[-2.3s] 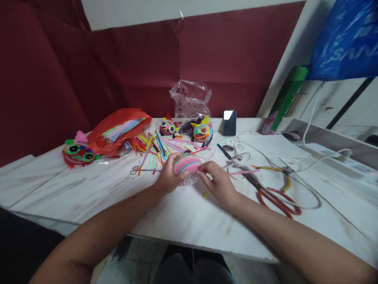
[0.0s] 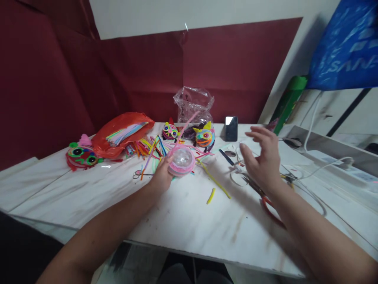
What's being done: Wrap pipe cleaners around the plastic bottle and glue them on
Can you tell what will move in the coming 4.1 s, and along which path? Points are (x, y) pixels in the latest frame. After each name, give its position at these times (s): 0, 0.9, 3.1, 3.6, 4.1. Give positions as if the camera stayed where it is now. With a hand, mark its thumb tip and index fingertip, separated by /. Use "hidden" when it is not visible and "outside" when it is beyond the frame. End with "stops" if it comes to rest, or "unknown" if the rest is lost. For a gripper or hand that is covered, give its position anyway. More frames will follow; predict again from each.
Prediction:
long pink pipe cleaner: (186, 128) (173, 139) (239, 137) (238, 138) (241, 137)
white hot glue gun: (241, 161) (244, 169) (225, 179) (226, 177) (229, 176)
left hand: (172, 156)/(175, 153) (168, 154)/(179, 153) (188, 174)/(173, 152) stops
right hand: (240, 145)/(242, 135) (240, 172)/(248, 174) (224, 189)/(225, 195) (223, 187)/(224, 192) (225, 184)/(223, 188)

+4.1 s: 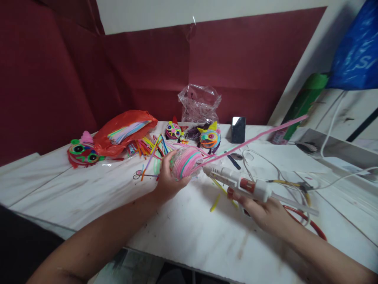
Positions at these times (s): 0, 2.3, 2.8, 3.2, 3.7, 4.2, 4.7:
plastic bottle wrapped in pipe cleaners: (186, 164) (186, 164) (186, 162) (186, 162) (189, 168) (191, 172) (194, 174)
long pink pipe cleaner: (254, 140) (250, 140) (254, 130) (192, 129) (224, 132) (244, 166) (214, 178)
white hot glue gun: (240, 185) (237, 185) (245, 177) (246, 168) (248, 181) (262, 194) (262, 194)
left hand: (190, 176)/(175, 152) (191, 177)/(176, 153) (187, 173)/(173, 151) (181, 165)/(175, 151) (188, 171)/(182, 155) (195, 182)/(185, 157) (198, 186)/(189, 159)
right hand: (234, 192)/(231, 196) (233, 195)/(231, 199) (240, 186)/(236, 193) (248, 175)/(249, 172) (247, 183)/(250, 180) (207, 175)/(205, 175) (207, 177)/(208, 179)

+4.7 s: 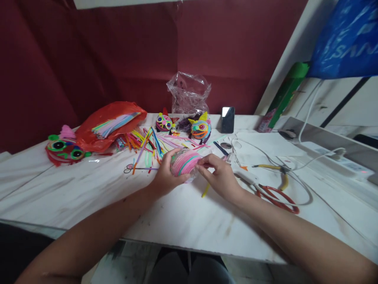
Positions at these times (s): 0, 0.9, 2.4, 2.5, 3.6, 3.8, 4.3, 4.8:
long pink pipe cleaner: (204, 166) (203, 168) (204, 169) (204, 169) (202, 170) (202, 170) (202, 172) (211, 138)
left hand: (189, 175)/(179, 150) (191, 176)/(179, 152) (189, 175)/(178, 152) (189, 175)/(178, 152) (189, 174)/(179, 153) (189, 173)/(179, 153) (190, 175)/(180, 158) (184, 167)/(178, 158)
right hand: (197, 166)/(198, 168) (199, 169)/(200, 171) (200, 168)/(203, 171) (201, 168)/(204, 171) (198, 170)/(201, 173) (199, 169)/(202, 172) (200, 173)/(202, 175) (217, 153)/(221, 158)

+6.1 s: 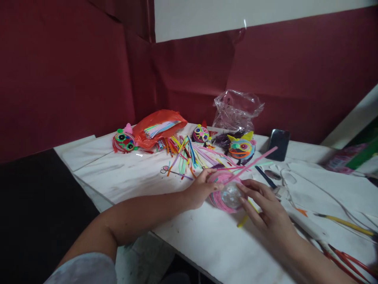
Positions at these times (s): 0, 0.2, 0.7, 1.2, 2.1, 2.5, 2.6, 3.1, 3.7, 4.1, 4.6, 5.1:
plastic bottle wrapped in pipe cleaners: (227, 192) (227, 190) (228, 193) (222, 184) (226, 181) (222, 177) (221, 176) (223, 181) stops
long pink pipe cleaner: (250, 166) (251, 162) (259, 170) (237, 156) (237, 152) (235, 147) (234, 144) (238, 153) (246, 152) (249, 152) (247, 153) (243, 153)
white hot glue gun: (305, 223) (305, 223) (305, 223) (305, 223) (288, 203) (309, 200) (293, 205) (284, 210) (277, 207) (279, 206) (283, 206) (284, 205)
left hand: (227, 188)/(218, 174) (224, 185)/(219, 172) (229, 191)/(221, 174) (219, 178)/(217, 170) (220, 175)/(219, 166) (219, 178)/(211, 161) (220, 180)/(212, 161) (222, 183)/(215, 165) (226, 185)/(216, 165) stops
right hand: (243, 199)/(235, 188) (246, 196)/(246, 193) (267, 181)/(268, 198) (276, 175)/(278, 176) (291, 213)/(291, 213) (299, 210)/(279, 205) (290, 217)/(272, 213) (280, 224)/(266, 219) (279, 220)/(264, 221) (282, 221)/(269, 226) (283, 220)/(271, 226) (288, 222)/(275, 227)

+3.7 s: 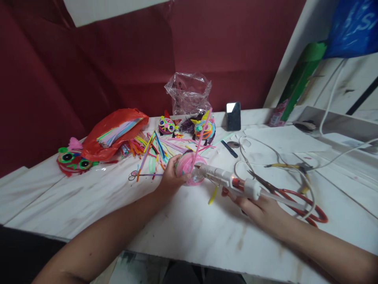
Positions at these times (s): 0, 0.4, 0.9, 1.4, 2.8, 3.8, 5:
white hot glue gun: (229, 181) (230, 180) (233, 178) (234, 177) (230, 182) (235, 177) (254, 166)
right hand: (232, 192)/(224, 196) (234, 192)/(228, 199) (235, 191)/(230, 198) (240, 190)/(234, 198) (235, 194)/(231, 203) (241, 190)/(237, 202) (252, 159)/(252, 160)

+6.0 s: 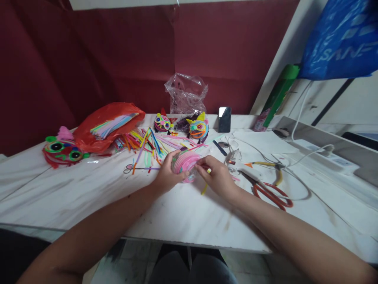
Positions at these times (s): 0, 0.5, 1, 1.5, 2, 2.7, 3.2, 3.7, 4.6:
long pink pipe cleaner: (206, 169) (203, 168) (201, 168) (202, 167) (201, 166) (202, 165) (201, 167) (201, 168) (205, 152)
left hand: (189, 173)/(181, 152) (188, 171)/(180, 154) (189, 173)/(182, 153) (189, 170)/(179, 153) (188, 171)/(178, 150) (189, 170)/(179, 154) (189, 170)/(179, 152) (190, 170)/(180, 154) (181, 164)/(171, 152)
right hand: (197, 166)/(198, 168) (197, 168)/(198, 169) (198, 167)/(199, 171) (197, 169)/(200, 170) (198, 168)/(200, 171) (200, 166)/(200, 169) (198, 167)/(200, 170) (199, 168)/(200, 172) (215, 154)/(217, 163)

